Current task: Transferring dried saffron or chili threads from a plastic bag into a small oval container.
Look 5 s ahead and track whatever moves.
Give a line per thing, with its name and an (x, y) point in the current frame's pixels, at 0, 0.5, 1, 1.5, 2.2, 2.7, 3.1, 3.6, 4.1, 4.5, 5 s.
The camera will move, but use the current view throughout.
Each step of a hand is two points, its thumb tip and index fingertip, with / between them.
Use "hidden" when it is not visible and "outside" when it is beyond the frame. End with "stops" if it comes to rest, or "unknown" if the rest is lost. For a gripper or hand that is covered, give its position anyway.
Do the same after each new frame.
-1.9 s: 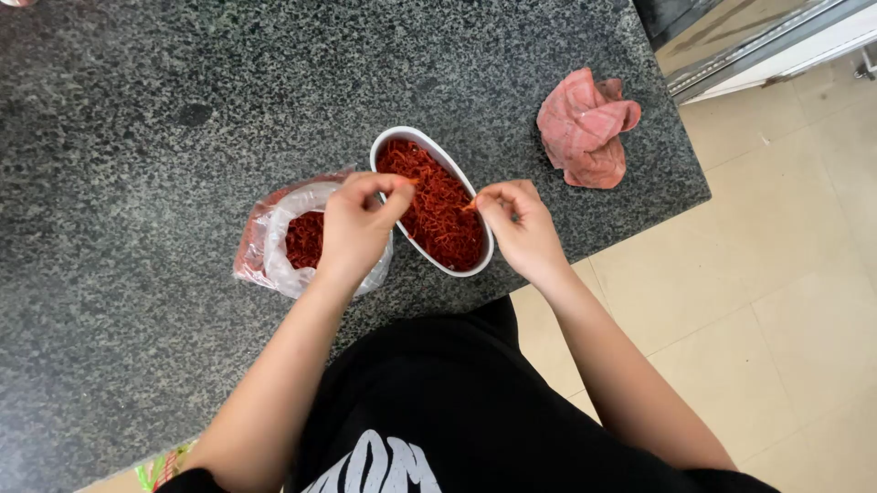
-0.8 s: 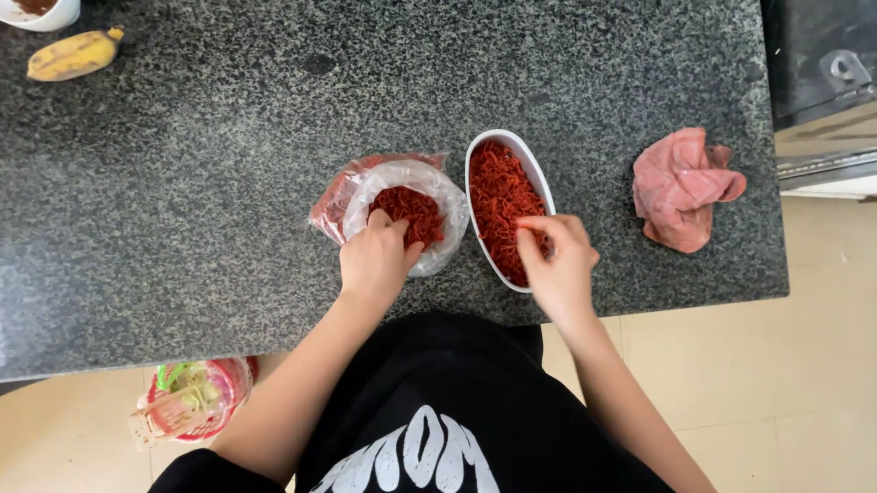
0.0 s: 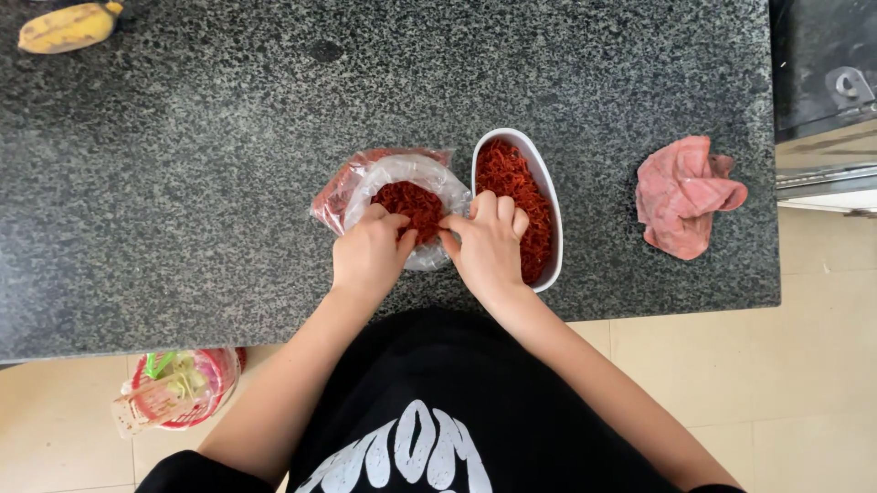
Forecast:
pinch of dried red threads: hidden (497, 227) (537, 228) (536, 229) (527, 240) (544, 232) (541, 235) (541, 235) (534, 230) (532, 236) (539, 236)
left hand: (412, 235)/(405, 227) (488, 243)/(491, 225) (525, 241)/(520, 232) (519, 237)/(514, 229) (523, 252)/(510, 245) (532, 243)/(531, 236) (530, 244)/(523, 242) (533, 246)/(530, 244) (525, 239)/(520, 234) (527, 247)/(520, 239) (535, 246)/(534, 240)
right hand: (442, 238)/(444, 226) (510, 234)/(515, 226) (549, 231)/(552, 222) (552, 233)/(555, 243) (535, 244)/(537, 239) (557, 235)/(543, 236) (550, 242)/(544, 236) (545, 242)/(541, 239) (543, 241)/(541, 231) (538, 244)/(538, 237) (548, 238)/(539, 233)

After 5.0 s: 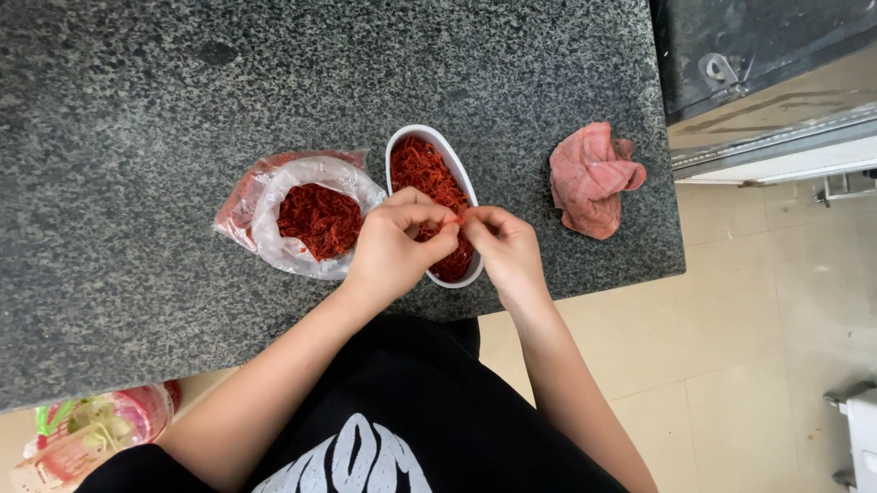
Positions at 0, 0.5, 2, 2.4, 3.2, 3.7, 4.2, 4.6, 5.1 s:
left hand: (453, 229)/(452, 223) (443, 228)/(440, 221) (447, 236)/(442, 227) (443, 221)/(441, 220) (440, 223)/(421, 223) (426, 233)/(425, 226) (442, 226)/(439, 224) stops
right hand: (470, 220)/(462, 217) (459, 224)/(461, 219) (461, 232)/(464, 228) (472, 223)/(467, 218) (476, 234)/(474, 216) (455, 240)/(462, 235) (463, 232)/(457, 233) (473, 223)/(468, 228) (466, 227)/(465, 224)

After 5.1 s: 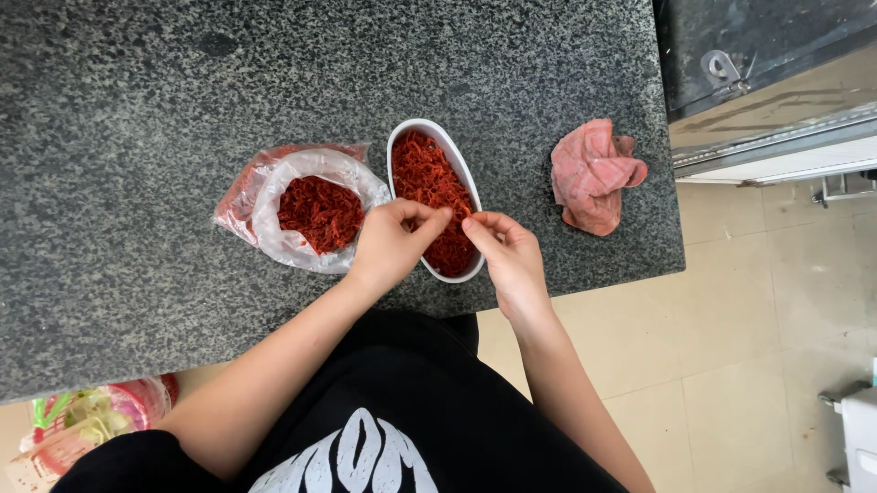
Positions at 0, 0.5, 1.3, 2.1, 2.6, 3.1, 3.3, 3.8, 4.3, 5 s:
left hand: (445, 218)/(436, 221) (450, 221)/(454, 216) (452, 228)/(445, 223) (447, 216)/(453, 216) (427, 195)/(428, 198) (412, 204)/(426, 190) (392, 189)/(393, 161) (309, 220)/(308, 211) (335, 221)/(325, 218) (329, 239)/(322, 224)
right hand: (468, 223)/(467, 220) (462, 227)/(463, 222) (462, 224)/(466, 217) (470, 218)/(460, 215) (478, 220)/(481, 219) (458, 236)/(460, 225) (440, 241)/(426, 231) (442, 202)/(439, 195) (441, 218)/(437, 210) (356, 225)/(362, 205)

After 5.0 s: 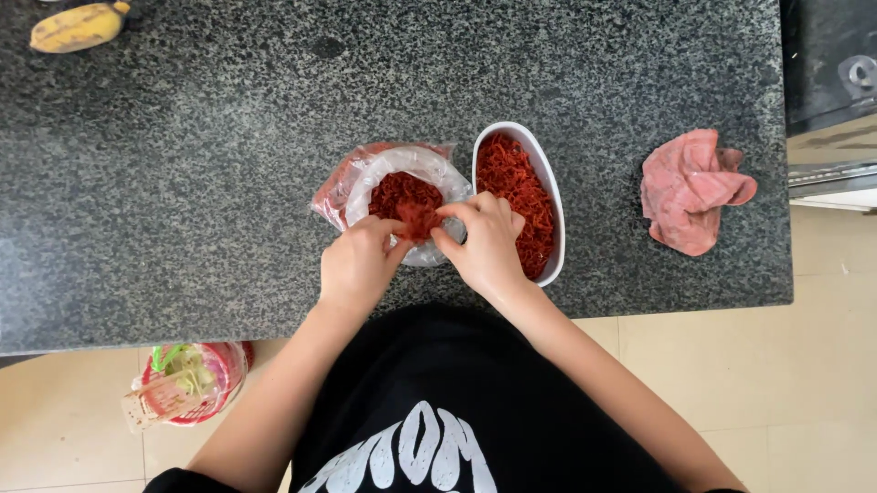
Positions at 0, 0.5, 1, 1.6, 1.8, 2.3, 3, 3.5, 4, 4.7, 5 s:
clump of dried red threads: hidden hidden hidden (402, 213) (386, 196) (495, 224) (551, 234) (532, 232) (539, 227) (528, 219) (534, 224)
left hand: (407, 246)/(402, 232) (412, 227)/(414, 213) (417, 234)/(415, 214) (401, 228)/(395, 219) (387, 206)/(394, 206) (486, 239)/(483, 234) (531, 235)/(530, 236) (521, 241)/(513, 238) (519, 231)/(510, 226) (509, 218)/(496, 217) (518, 222)/(501, 222)
right hand: (433, 236)/(441, 217) (445, 239)/(447, 220) (449, 240)/(449, 221) (446, 241)/(448, 223) (444, 243)/(448, 228) (515, 235)/(515, 225) (571, 240)/(562, 234) (542, 241)/(543, 234) (567, 225)/(561, 226) (549, 222)/(561, 226) (549, 234)/(550, 228)

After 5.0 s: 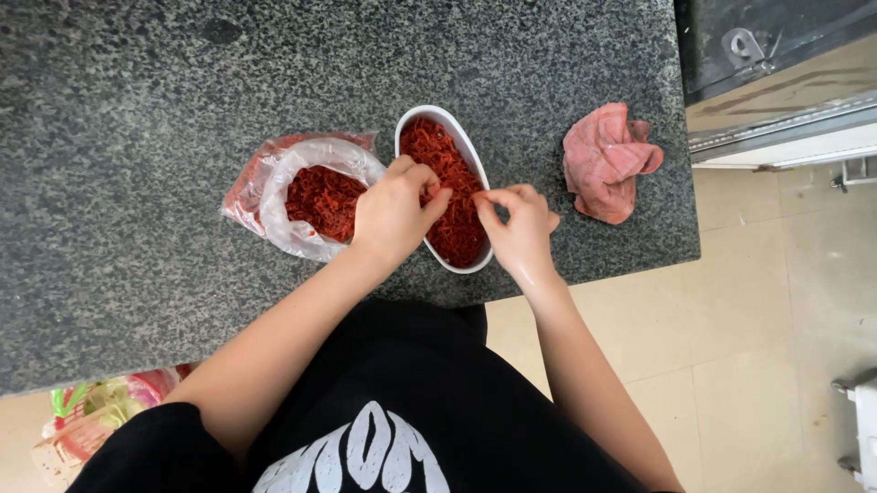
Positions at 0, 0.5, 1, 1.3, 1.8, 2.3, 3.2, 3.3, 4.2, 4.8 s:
left hand: (445, 194)/(428, 196) (447, 213)/(445, 203) (451, 205)/(454, 208) (426, 180)/(438, 186) (459, 206)/(461, 212) (448, 196)/(447, 204) (446, 187)/(448, 190) (445, 193)/(442, 194) (419, 265)/(407, 248) (372, 318)/(359, 307)
right hand: (480, 204)/(480, 198) (474, 212)/(479, 206) (468, 207)/(474, 201) (470, 214)/(478, 210) (474, 199)/(468, 185) (472, 206)/(476, 192) (468, 185)/(454, 189) (467, 187)/(455, 190) (455, 231)/(446, 219) (454, 229)/(448, 220)

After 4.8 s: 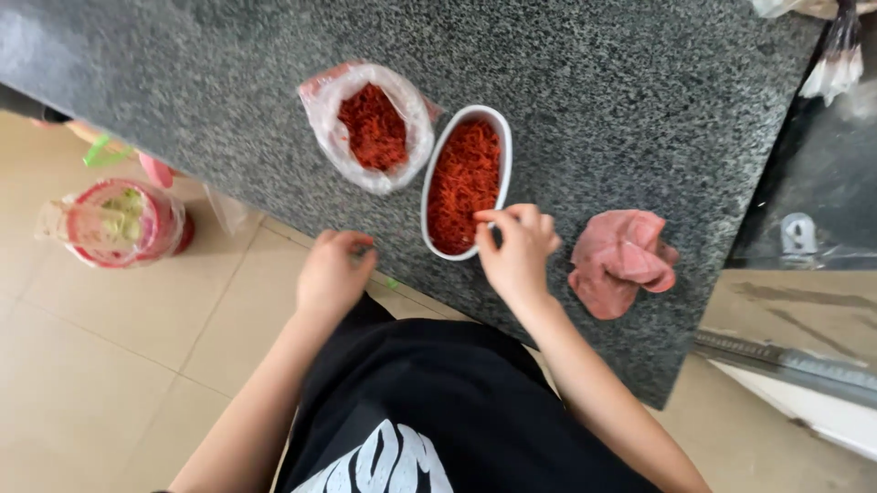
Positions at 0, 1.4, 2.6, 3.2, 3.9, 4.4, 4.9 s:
clump of dried red threads: hidden hidden (364, 109) (465, 167) (498, 184) (481, 185) (481, 178)
left hand: (372, 256)/(367, 243) (353, 137)/(356, 131) (353, 118)/(358, 134) (447, 164)/(423, 181) (466, 208)/(456, 184) (471, 180)/(474, 187) (458, 179)/(459, 186)
right hand: (481, 230)/(480, 219) (457, 187)/(456, 177) (402, 175)/(396, 157) (481, 182)/(486, 175) (509, 194)/(501, 190) (489, 194)/(484, 192) (500, 174)/(490, 178)

